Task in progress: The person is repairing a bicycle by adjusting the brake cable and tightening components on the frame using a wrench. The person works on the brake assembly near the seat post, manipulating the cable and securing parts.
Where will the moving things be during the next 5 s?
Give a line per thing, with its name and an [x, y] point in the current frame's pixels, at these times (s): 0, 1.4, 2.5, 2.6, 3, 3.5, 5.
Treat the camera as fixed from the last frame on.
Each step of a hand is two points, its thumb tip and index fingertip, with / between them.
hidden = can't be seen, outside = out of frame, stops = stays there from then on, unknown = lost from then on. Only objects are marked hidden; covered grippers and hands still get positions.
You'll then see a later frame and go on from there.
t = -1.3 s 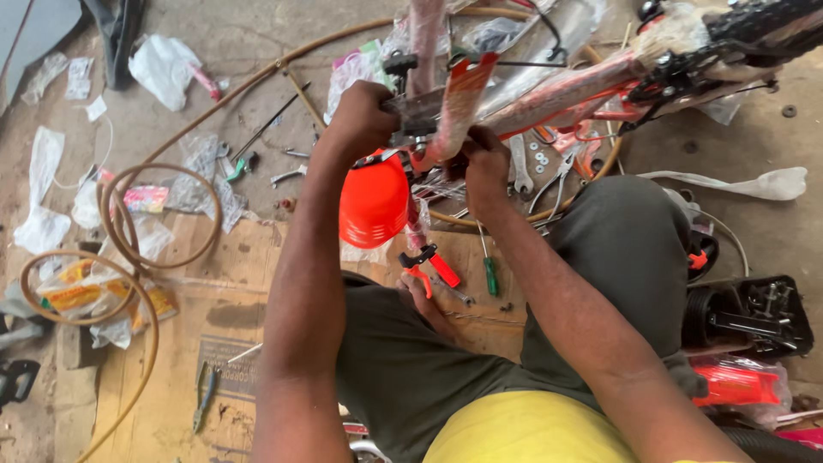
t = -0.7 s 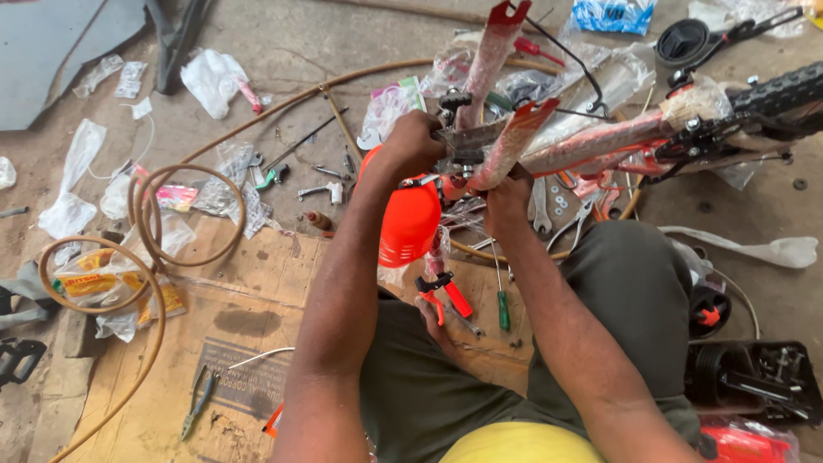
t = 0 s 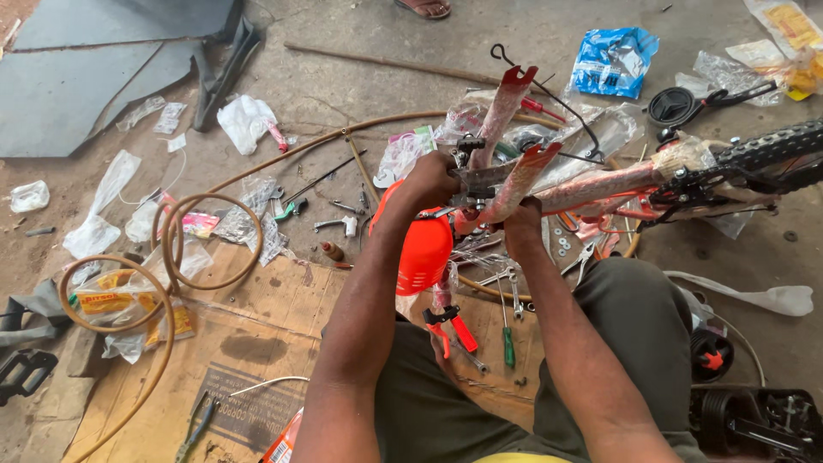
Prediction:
left hand: [459, 188]/[451, 184] [458, 185]/[455, 179] [460, 186]/[453, 180] [459, 187]/[452, 181] [456, 185]/[455, 181] [454, 182]/[450, 181] [453, 170]/[455, 162]

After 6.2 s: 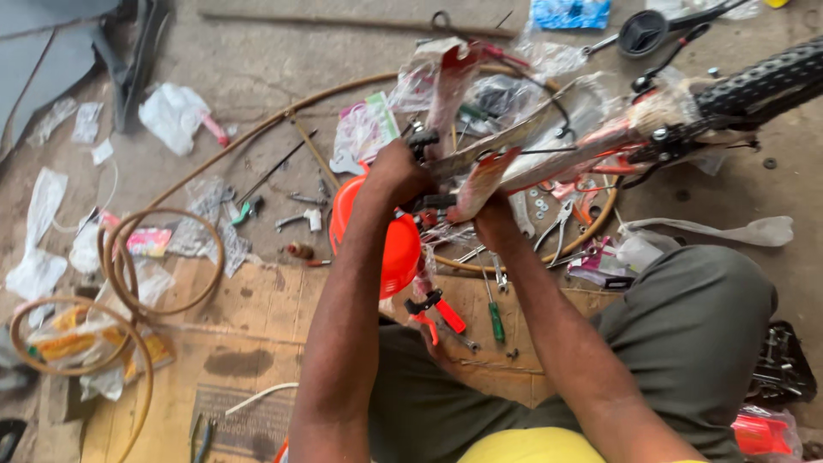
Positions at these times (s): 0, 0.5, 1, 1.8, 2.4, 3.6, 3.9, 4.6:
small silver wrench: [499, 271] [496, 271] [494, 272] [490, 279] [493, 274] [505, 212] [511, 208] [528, 212]
left hand: [433, 185]/[421, 174] [444, 186]/[429, 171] [445, 186]/[432, 167] [447, 182]/[433, 162] [446, 183]/[430, 167] stops
right hand: [453, 211]/[462, 197] [462, 213]/[465, 208] [502, 288]/[504, 278] [496, 301]/[495, 292] [492, 294]/[491, 289] [501, 219]/[503, 194] [509, 215]/[512, 189] [517, 212]/[526, 197]

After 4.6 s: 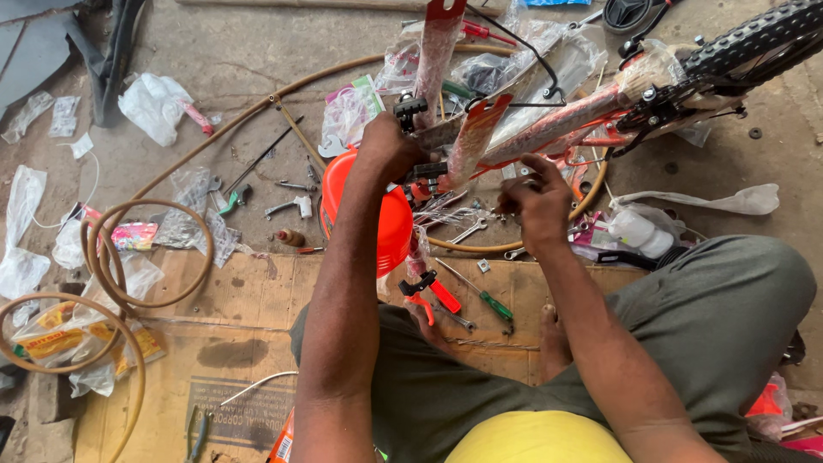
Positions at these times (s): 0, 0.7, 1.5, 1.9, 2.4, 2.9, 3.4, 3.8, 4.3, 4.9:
small silver wrench: [517, 188] [457, 201] [459, 190] [446, 196] [454, 190] [448, 186] [450, 190] [450, 196] [448, 193] [446, 189]
right hand: [506, 188]/[514, 174] [457, 192]/[449, 171] [450, 183]/[460, 196] [448, 185]/[448, 182] [459, 178]/[457, 174] [455, 179]/[462, 185] [455, 183]/[464, 190] [447, 190]/[448, 185] [455, 178]/[461, 178] [445, 184]/[447, 184]

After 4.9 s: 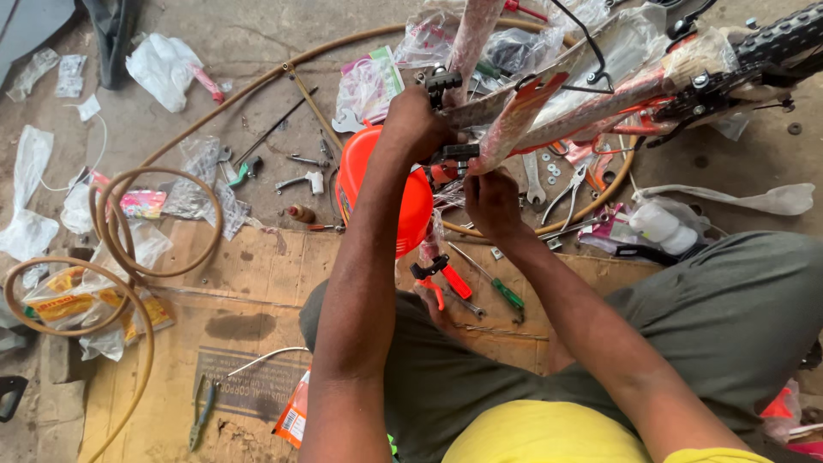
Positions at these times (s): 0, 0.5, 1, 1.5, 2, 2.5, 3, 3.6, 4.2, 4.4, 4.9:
right hand: [467, 171]/[468, 172] [468, 174]/[471, 172] [472, 178]/[471, 170] [470, 174]/[475, 174] [474, 166]/[482, 181] [485, 173]/[484, 168] [487, 171]/[485, 168] [469, 181]/[469, 175] [467, 179]/[465, 166] [465, 167]/[470, 177] [461, 173]/[465, 176]

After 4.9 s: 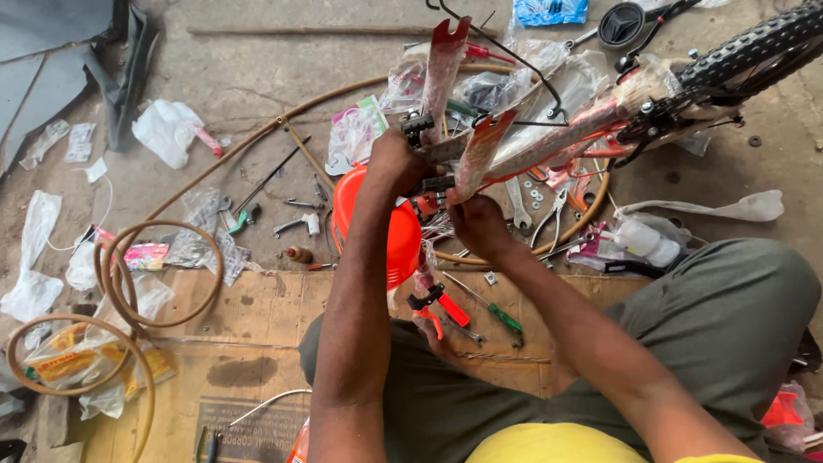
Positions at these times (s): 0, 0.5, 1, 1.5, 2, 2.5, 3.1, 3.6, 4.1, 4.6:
right hand: [446, 196]/[450, 198] [450, 197]/[450, 195] [446, 195]/[450, 198] [450, 196]/[453, 192] [447, 200]/[449, 196] [447, 202]/[448, 192] [454, 199]/[451, 195] [456, 195]/[460, 209] [451, 197]/[450, 190] [471, 187]/[469, 196]

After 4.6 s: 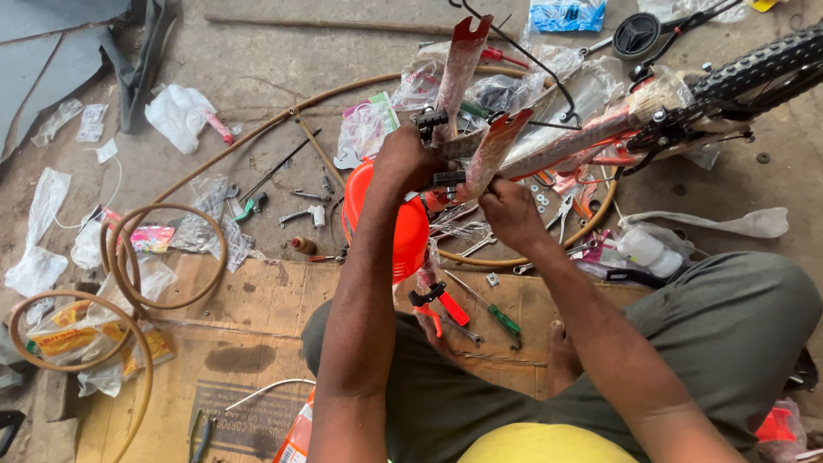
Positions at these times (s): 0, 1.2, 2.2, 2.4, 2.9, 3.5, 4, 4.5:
left hand: [451, 166]/[428, 146] [450, 132]/[434, 106] [451, 138]/[433, 108] [450, 138]/[434, 107] [447, 139]/[433, 109] [455, 145]/[432, 111] [462, 147]/[437, 115] [442, 137]/[428, 108]
right hand: [480, 190]/[478, 199] [472, 195]/[474, 207] [470, 196]/[471, 211] [470, 202]/[465, 197] [462, 200]/[466, 211] [464, 200]/[464, 192] [468, 200]/[463, 194] [461, 202]/[459, 199]

